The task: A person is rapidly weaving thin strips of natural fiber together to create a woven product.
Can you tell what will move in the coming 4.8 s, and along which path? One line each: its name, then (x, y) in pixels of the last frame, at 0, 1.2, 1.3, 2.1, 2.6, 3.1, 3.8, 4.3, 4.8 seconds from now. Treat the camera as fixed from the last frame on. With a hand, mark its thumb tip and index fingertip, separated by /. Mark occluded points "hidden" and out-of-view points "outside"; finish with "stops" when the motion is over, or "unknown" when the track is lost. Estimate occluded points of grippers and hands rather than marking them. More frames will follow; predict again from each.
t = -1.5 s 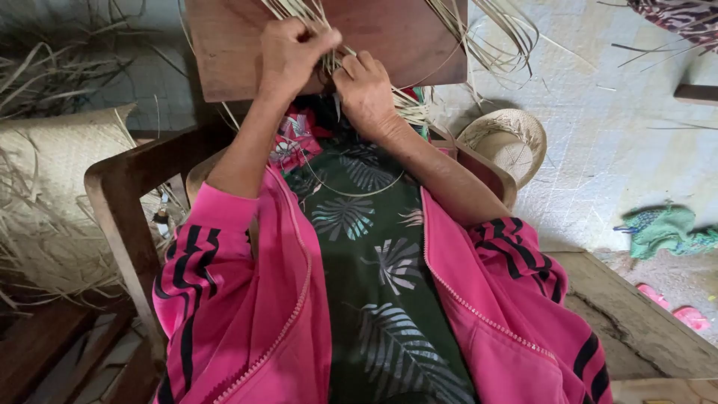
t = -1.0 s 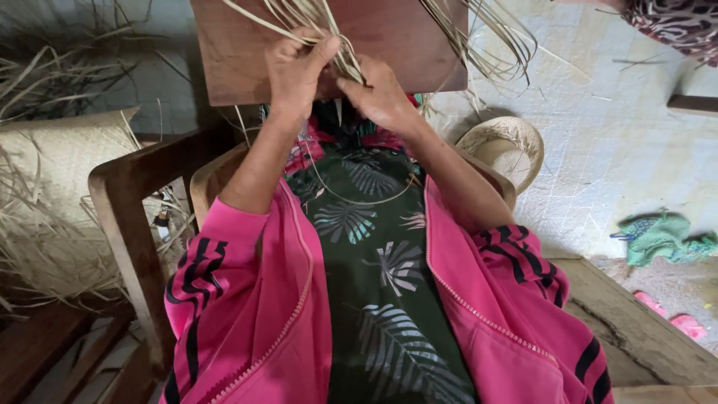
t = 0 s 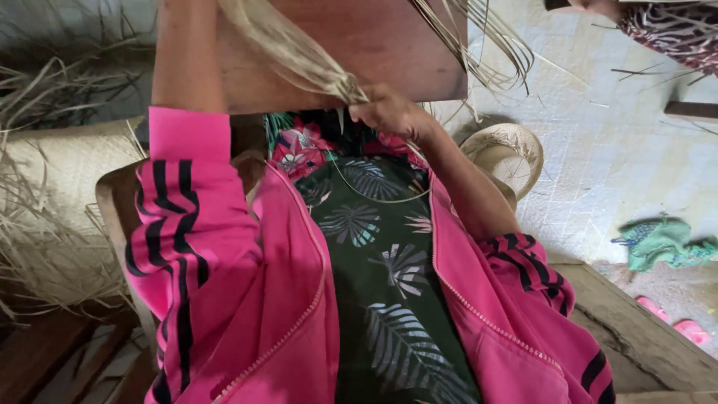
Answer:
knotted bunch of pale fiber strips: (346, 86) (344, 66) (345, 67) (343, 64) (346, 63) stops
left hand: (262, 35)/(279, 36) (339, 57)/(337, 63) (339, 57)/(334, 70) (271, 7)/(253, 2) (341, 34)/(331, 50) (327, 34)/(322, 57) (322, 50)/(316, 70) (333, 65)/(327, 57) (343, 64)/(341, 56)
right hand: (353, 112)/(357, 115) (350, 78)/(351, 79) (350, 78)/(351, 81) (352, 73)/(352, 69) stops

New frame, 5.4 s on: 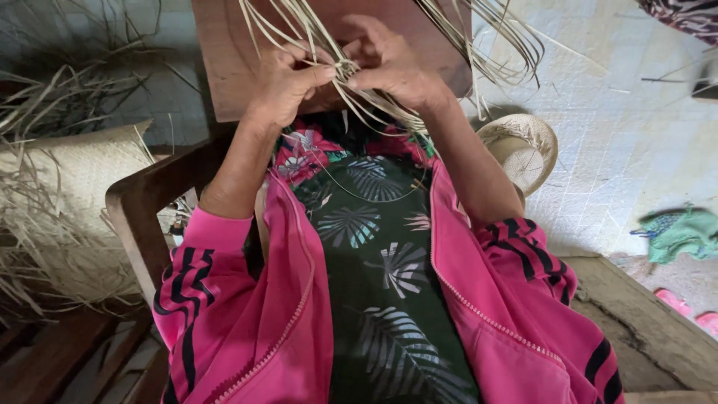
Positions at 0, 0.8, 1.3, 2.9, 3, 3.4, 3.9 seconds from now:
left hand: (336, 66)/(329, 64) (333, 71)/(328, 68) (336, 74)/(332, 70) (325, 45)/(310, 66) (326, 54)/(321, 42) (324, 65)/(310, 75) (332, 74)/(324, 74)
right hand: (348, 84)/(343, 20) (336, 85)/(344, 68) (341, 78)/(334, 70) (338, 77)/(337, 71) (335, 78)/(334, 72) (335, 76)/(338, 69) (338, 69)/(338, 64)

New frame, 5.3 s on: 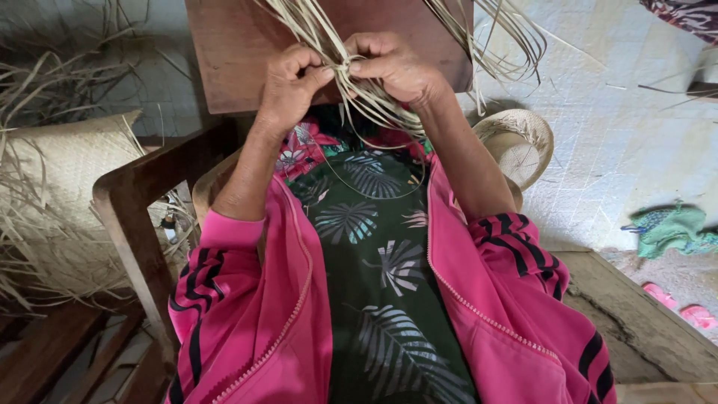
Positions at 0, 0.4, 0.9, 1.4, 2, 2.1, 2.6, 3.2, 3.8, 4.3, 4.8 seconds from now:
knotted bunch of pale fiber strips: (342, 67) (335, 62) (334, 58) (338, 59) (337, 52) (335, 51) (322, 46) (329, 50) (334, 58) (341, 54) (342, 50)
left hand: (333, 70)/(322, 72) (330, 67)/(319, 76) (331, 64)/(318, 74) (330, 66)/(332, 66) (336, 58)/(326, 70) (332, 54)/(324, 69) (318, 57)/(322, 63) (320, 54)/(327, 53) (329, 48)/(326, 56) (331, 55)/(336, 58) (331, 58)/(334, 56)
right hand: (347, 68)/(340, 63) (336, 62)/(340, 62) (335, 63)/(338, 59) (339, 61)/(344, 53) (340, 53)/(343, 51) (342, 50)/(345, 43) (329, 51)/(327, 54) (328, 88)/(328, 87) (349, 81)/(341, 84) (345, 68)/(356, 77) (348, 73)/(359, 81)

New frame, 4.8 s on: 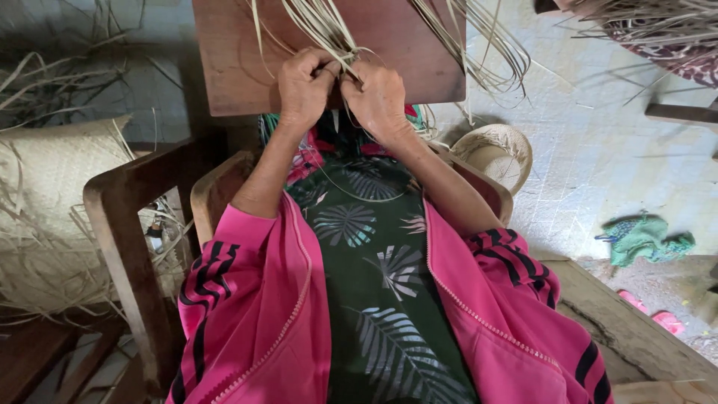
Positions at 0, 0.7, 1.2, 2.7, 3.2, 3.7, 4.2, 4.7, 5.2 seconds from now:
left hand: (336, 65)/(339, 63) (333, 63)/(339, 63) (338, 61)/(319, 79) (338, 67)/(337, 69) (346, 69)/(333, 72) (345, 71)/(344, 72) (349, 68)/(347, 69) stops
right hand: (351, 80)/(361, 88) (342, 57)/(334, 63) (339, 43)/(335, 41) (348, 90)/(353, 93) (362, 73)/(371, 69) (367, 81)/(366, 84) (354, 75)/(359, 85) (356, 78)/(360, 87) (359, 83)/(358, 85)

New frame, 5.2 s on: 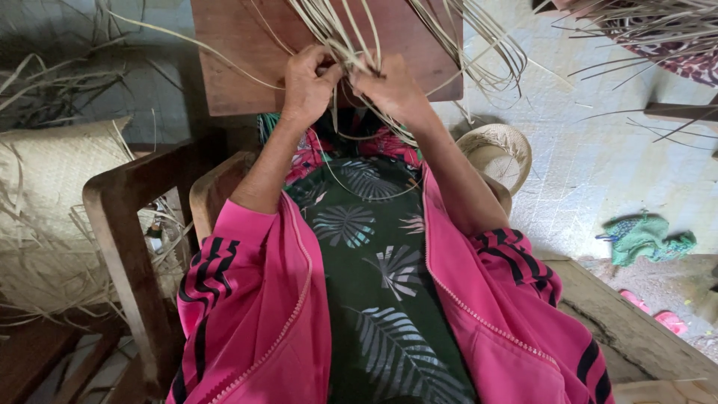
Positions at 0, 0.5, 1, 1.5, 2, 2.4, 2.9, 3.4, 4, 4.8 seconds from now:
knotted bunch of pale fiber strips: (347, 63) (343, 69) (338, 62) (336, 59) (344, 64) (344, 65) (345, 66) (347, 64) (338, 72) (330, 51)
left hand: (341, 66)/(341, 65) (340, 61)/(334, 67) (345, 63)/(317, 81) (338, 58)/(309, 75) (341, 55)/(330, 75) (333, 74)/(340, 70) (339, 66)/(326, 73) (343, 61)/(339, 70) (335, 62)/(333, 75) (334, 58)/(327, 72)
right hand: (355, 81)/(354, 84) (334, 61)/(321, 50) (334, 52)/(336, 53) (347, 59)/(350, 70) (345, 85)/(343, 82) (350, 72)/(364, 80) (350, 65)/(349, 72) (347, 46)/(345, 40) (348, 87)/(357, 88) (335, 114)/(343, 98)

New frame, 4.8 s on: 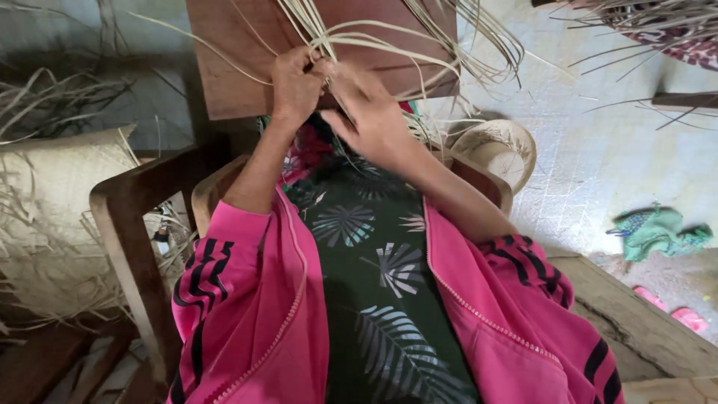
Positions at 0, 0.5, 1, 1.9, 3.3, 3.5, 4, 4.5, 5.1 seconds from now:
knotted bunch of pale fiber strips: (322, 54) (331, 76) (328, 79) (331, 80) (330, 80) (332, 77) (329, 81) (327, 86) (323, 83)
left hand: (327, 61)/(321, 75) (269, 3)/outside (234, 71)/(248, 63) (327, 74)/(324, 81) (328, 78)/(324, 82) (326, 75)/(324, 81) (323, 66)/(299, 93) (319, 62)/(298, 91) (313, 69)/(306, 82)
right hand: (328, 117)/(336, 100) (344, 98)/(338, 83) (337, 94)/(337, 86) (340, 92)/(336, 88) (312, 66)/(313, 65) (312, 60)/(311, 60) (345, 76)/(341, 80) (334, 99)/(343, 110) (326, 104)/(321, 94)

